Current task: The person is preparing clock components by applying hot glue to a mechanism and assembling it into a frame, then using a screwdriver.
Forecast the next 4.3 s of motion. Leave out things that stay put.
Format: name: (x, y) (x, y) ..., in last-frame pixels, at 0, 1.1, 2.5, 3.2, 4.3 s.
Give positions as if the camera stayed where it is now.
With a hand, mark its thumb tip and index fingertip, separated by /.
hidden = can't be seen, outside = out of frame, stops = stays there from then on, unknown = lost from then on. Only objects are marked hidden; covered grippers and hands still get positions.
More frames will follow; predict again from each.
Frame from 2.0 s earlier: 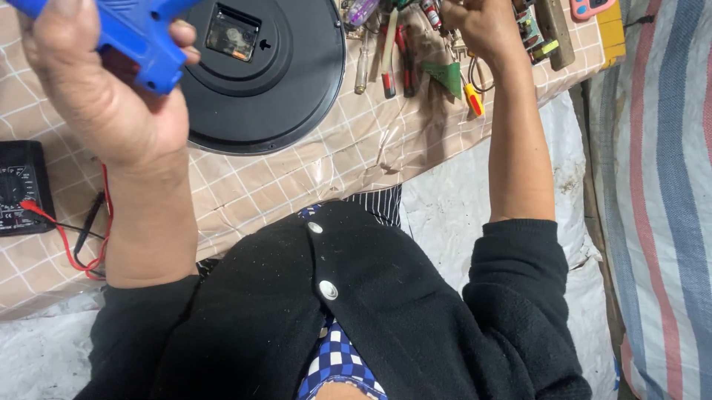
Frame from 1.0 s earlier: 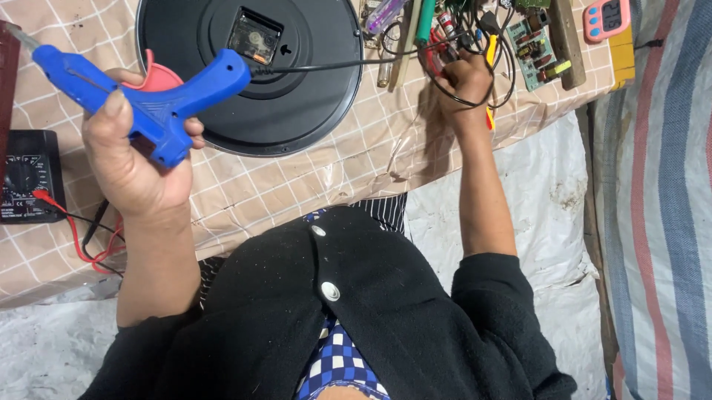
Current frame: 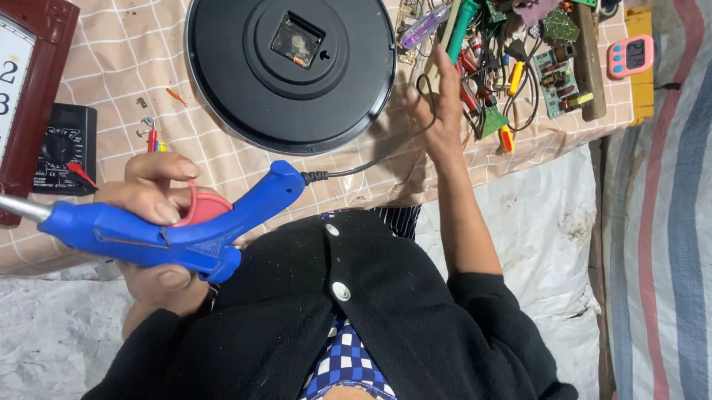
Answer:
blue hot glue gun: (180, 237) (222, 125) (377, 63) (377, 64) (349, 45)
left hand: (182, 265)/(158, 211) (162, 111)/(197, 106) (217, 121)/(200, 96) (215, 90)/(191, 86) (228, 87)/(207, 87)
right hand: (408, 92)/(440, 46) (426, 172)/(428, 142) (367, 73)/(374, 33) (373, 72)/(377, 43) (339, 53)/(344, 25)

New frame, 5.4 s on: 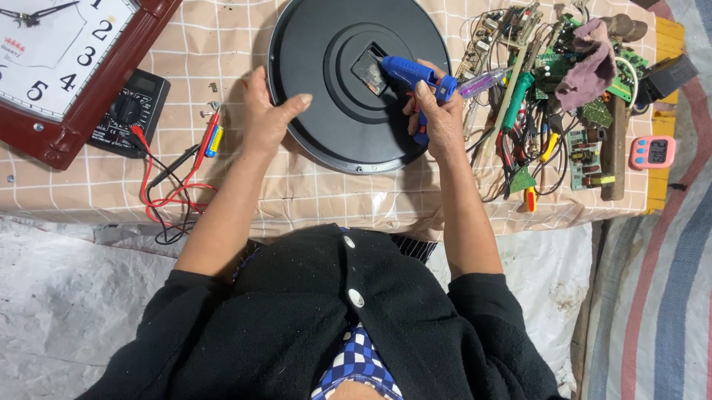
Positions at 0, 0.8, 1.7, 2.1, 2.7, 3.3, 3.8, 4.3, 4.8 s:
blue hot glue gun: (423, 80) (431, 82) (429, 85) (427, 85) (478, 99) (444, 98) (445, 102) (442, 103) (439, 105)
left hand: (308, 96)/(259, 67) (308, 80)/(273, 52) (308, 85)/(281, 53) (308, 85)/(281, 53) (307, 80)/(280, 52) (307, 82)/(284, 55) (306, 85)/(266, 52) (307, 86)/(279, 50) (306, 83)/(263, 56)
right hand: (418, 85)/(420, 63) (427, 93)/(429, 66) (424, 97)/(429, 68) (425, 96)/(428, 67) (477, 108)/(474, 84) (439, 106)/(440, 83) (439, 112)/(442, 88) stops

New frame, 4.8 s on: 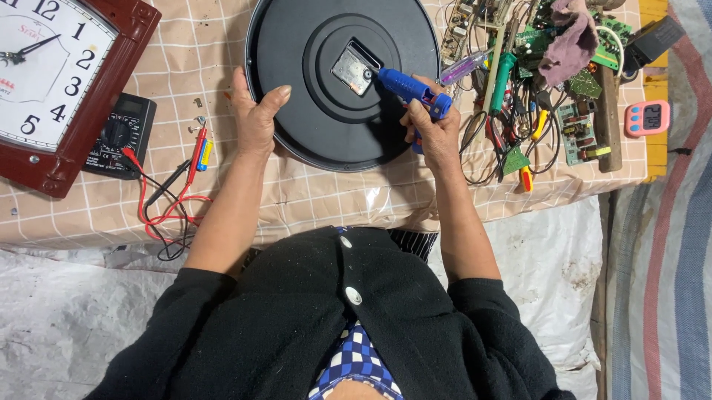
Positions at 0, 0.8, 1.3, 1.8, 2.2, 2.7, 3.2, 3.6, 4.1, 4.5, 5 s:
blue hot glue gun: (417, 93) (440, 117) (413, 106) (395, 100) (389, 97) (390, 86) (384, 71) (388, 68) (389, 70) (454, 63) (535, 64)
left hand: (284, 87)/(242, 66) (284, 89)/(262, 63) (285, 87)/(247, 61) (284, 89)/(245, 61) (284, 89)/(259, 62) (283, 90)/(259, 62) (282, 92)/(241, 69) (289, 97)/(262, 78) (296, 89)/(268, 72) (285, 90)/(259, 65) (285, 89)/(254, 60)
right hand: (412, 102)/(414, 79) (442, 122)/(441, 100) (403, 118)/(415, 92) (382, 112)/(398, 83) (376, 109)/(393, 77) (377, 101)/(390, 71) (373, 86)/(382, 58) (375, 82)/(387, 55) (376, 83)/(389, 57) (443, 78)/(453, 48) (523, 66)/(549, 43)

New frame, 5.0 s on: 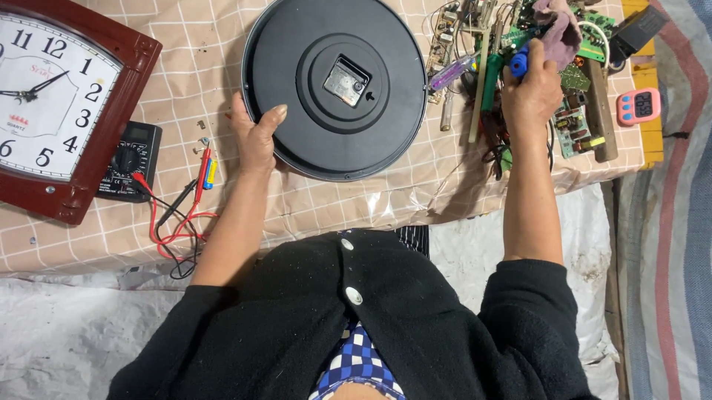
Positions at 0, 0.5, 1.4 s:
blue hot glue gun: (520, 64) (505, 70) (504, 77)
left hand: (282, 107)/(251, 82) (281, 107)/(252, 81) (279, 104)/(236, 85)
right hand: (509, 67)/(531, 44) (508, 105)/(515, 55) (412, 64)/(427, 31)

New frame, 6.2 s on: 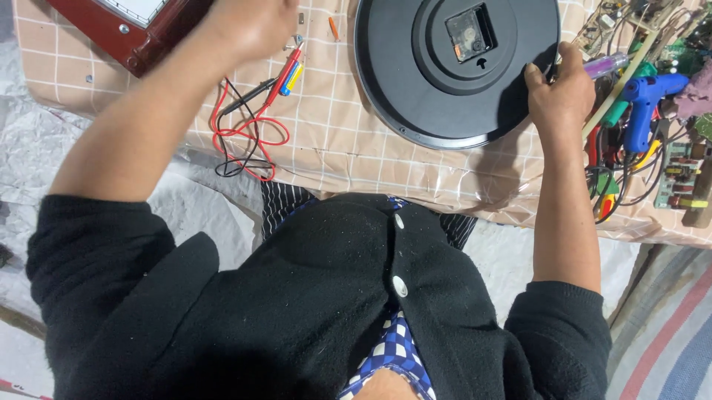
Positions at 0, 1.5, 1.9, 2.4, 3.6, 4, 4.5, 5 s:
left hand: (278, 20)/(278, 37) (289, 50)/(285, 39) (287, 43)/(286, 44) (289, 35)/(289, 28) (404, 184)/(414, 144) (410, 183)/(414, 147) (368, 117)/(354, 90) (355, 92)/(353, 85)
right hand: (532, 66)/(562, 47) (528, 73)/(557, 54) (527, 75)/(556, 56) (527, 76)/(555, 57) (416, 171)/(412, 161) (414, 177)/(413, 171) (469, 140)/(468, 142) (478, 137)/(478, 139)

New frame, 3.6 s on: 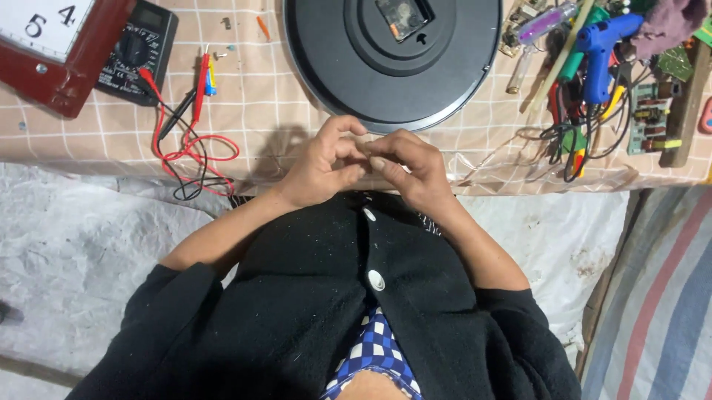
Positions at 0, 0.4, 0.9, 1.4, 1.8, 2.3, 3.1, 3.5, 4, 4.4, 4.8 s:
round black wall clock: (393, 22) (393, 22) (393, 22) (393, 22) (396, 21) (406, 27) stops
small metal screw: hidden (372, 166) hidden hidden hidden hidden (384, 130) stops
left hand: (365, 174)/(366, 132) (371, 173)/(368, 135) (314, 113)/(297, 86) (298, 88)/(299, 80) (316, 95)/(304, 74) (348, 107)/(311, 75) (360, 118)/(317, 85) (361, 120)/(332, 90) (362, 119)/(342, 94) (364, 120)/(341, 88) (367, 119)/(341, 87)
right hand: (371, 161)/(365, 151) (372, 166)/(371, 160) (424, 117)/(424, 119) (433, 112)/(434, 115) (420, 116)/(427, 121) (399, 121)/(403, 127) (393, 129)/(392, 135) (388, 131)/(387, 136) (387, 129)/(395, 140) (410, 137)/(408, 129) (396, 142)/(389, 134)

